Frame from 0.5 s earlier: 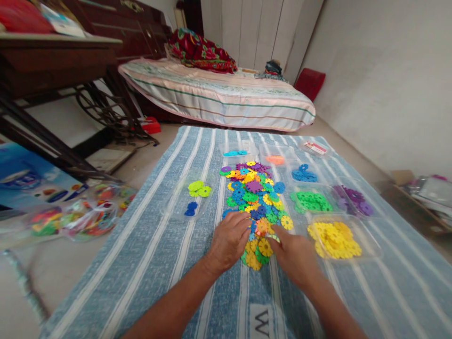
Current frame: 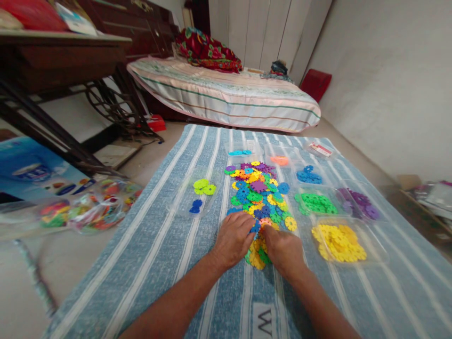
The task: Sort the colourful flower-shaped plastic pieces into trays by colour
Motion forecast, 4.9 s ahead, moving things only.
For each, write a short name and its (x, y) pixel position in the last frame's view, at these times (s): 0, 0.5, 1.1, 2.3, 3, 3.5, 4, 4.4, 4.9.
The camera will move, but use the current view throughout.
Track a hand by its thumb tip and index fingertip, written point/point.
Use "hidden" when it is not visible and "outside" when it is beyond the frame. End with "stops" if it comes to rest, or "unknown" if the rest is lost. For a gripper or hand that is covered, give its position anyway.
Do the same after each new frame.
yellow flower piece: (296, 227) (331, 228) hidden hidden hidden hidden hidden hidden hidden
orange flower piece: (266, 222) (266, 222) hidden (260, 232) (282, 159) hidden hidden hidden hidden
yellow flower piece: (269, 246) (269, 246) (269, 246) (269, 246) (269, 246) (270, 248) (325, 229) hidden hidden
left hand: (254, 234)/(258, 226) (255, 230)/(256, 228) (252, 226)/(257, 220) (243, 220)/(246, 219) stops
right hand: (270, 233)/(267, 236) (327, 228)/(327, 223) (265, 223)/(262, 227) (263, 228)/(265, 231) (284, 193)/(284, 197) (274, 230)/(277, 234) (317, 231)/(319, 226) (268, 228)/(269, 226) (272, 222)/(271, 227)

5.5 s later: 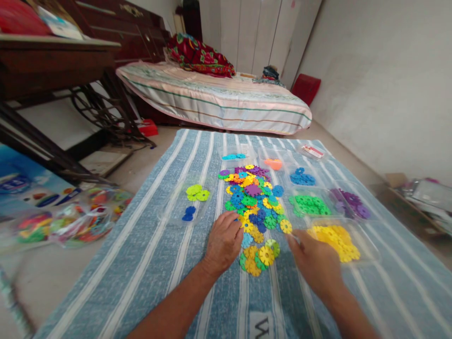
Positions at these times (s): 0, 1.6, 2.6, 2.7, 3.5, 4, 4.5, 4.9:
dark blue flower piece: hidden hidden (232, 218) (210, 205) hidden hidden hidden hidden
dark blue flower piece: hidden hidden hidden hidden (256, 223) (222, 195) hidden hidden
left hand: (241, 228)/(245, 228) (253, 232)/(253, 230) (237, 216)/(236, 222) (209, 202)/(208, 209) (255, 226)/(253, 223) (222, 194)/(219, 200) (199, 194)/(196, 198) (259, 214)/(256, 212)
right hand: (292, 236)/(295, 235) (314, 241)/(313, 244) (277, 236)/(272, 240) (275, 237)/(271, 241) stops

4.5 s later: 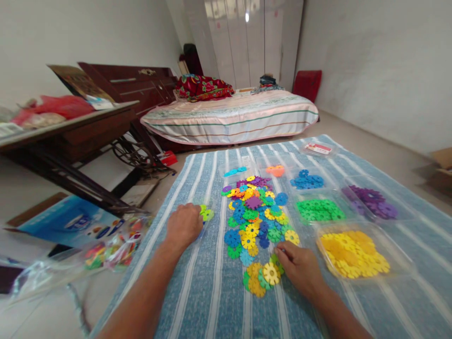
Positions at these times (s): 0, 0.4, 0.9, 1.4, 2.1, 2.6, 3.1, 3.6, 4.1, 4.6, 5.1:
left hand: (200, 216)/(200, 219) (261, 227)/(259, 225) (240, 221)/(240, 225) (191, 230)/(194, 228) (202, 223)/(207, 220) (203, 222)/(208, 221) (196, 232)/(192, 239) (236, 236)/(237, 240) (265, 246)/(262, 247) (242, 230)/(240, 239) (180, 231)/(180, 236)

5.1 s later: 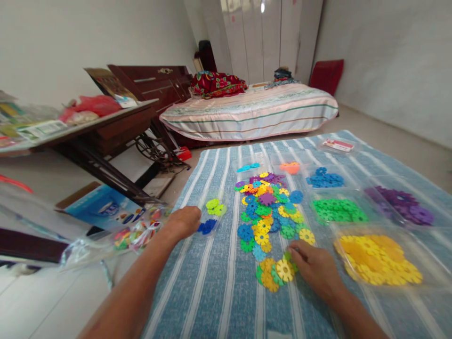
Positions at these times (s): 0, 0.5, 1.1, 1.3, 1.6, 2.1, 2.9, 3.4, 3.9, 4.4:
green flower piece: hidden (264, 210) (267, 208) (285, 210) (321, 213) hidden hidden hidden hidden hidden
yellow flower piece: hidden hidden hidden hidden hidden (264, 225) (260, 215) (345, 231) hidden hidden
left hand: (197, 220)/(196, 225) (262, 228)/(260, 226) (268, 216)/(265, 222) (285, 217)/(281, 227) (320, 219)/(319, 226) (265, 237)/(258, 232) (258, 216)/(255, 224) (319, 217)/(319, 222) (259, 235)/(257, 230) (254, 231)/(252, 233)

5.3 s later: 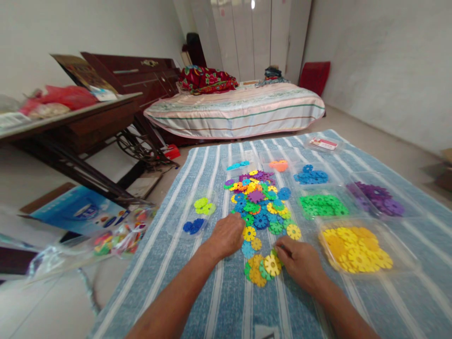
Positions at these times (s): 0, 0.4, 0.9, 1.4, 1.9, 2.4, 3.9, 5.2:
yellow flower piece: hidden hidden hidden hidden hidden hidden (268, 263) (342, 263)
left hand: (237, 233)/(241, 235) (233, 236)/(238, 234) (233, 236)/(238, 232) (234, 231)/(237, 224) (234, 229)/(235, 224) (235, 227)/(236, 223) (241, 231)/(241, 226) (243, 233)/(243, 230)
right hand: (280, 249)/(276, 251) (277, 245)/(274, 247) (240, 233)/(238, 231) (281, 234)/(277, 233) (261, 245)/(259, 237) (257, 239)/(254, 236) (289, 242)/(290, 244) (328, 248)/(326, 242)

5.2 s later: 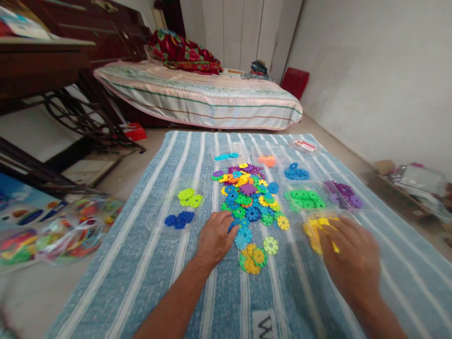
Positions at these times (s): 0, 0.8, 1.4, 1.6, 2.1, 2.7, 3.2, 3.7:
yellow flower piece: (258, 256) (252, 252) (329, 244) hidden hidden hidden hidden hidden
lime green flower piece: (270, 245) (270, 245) (270, 245) (270, 245) (263, 246) (188, 192) hidden hidden
left hand: (236, 226)/(235, 223) (236, 226)/(235, 223) (236, 226)/(235, 223) (239, 228)/(238, 225) (257, 248)/(261, 241) (188, 196)/(190, 197) (191, 192)/(191, 192) (232, 224)/(235, 226)
right hand: (319, 235)/(318, 230) (264, 264)/(253, 259) (319, 240)/(318, 234) (282, 250)/(275, 243) (275, 247)/(269, 251) (273, 256)/(269, 250) (268, 254)/(262, 250) (279, 221)/(278, 216)

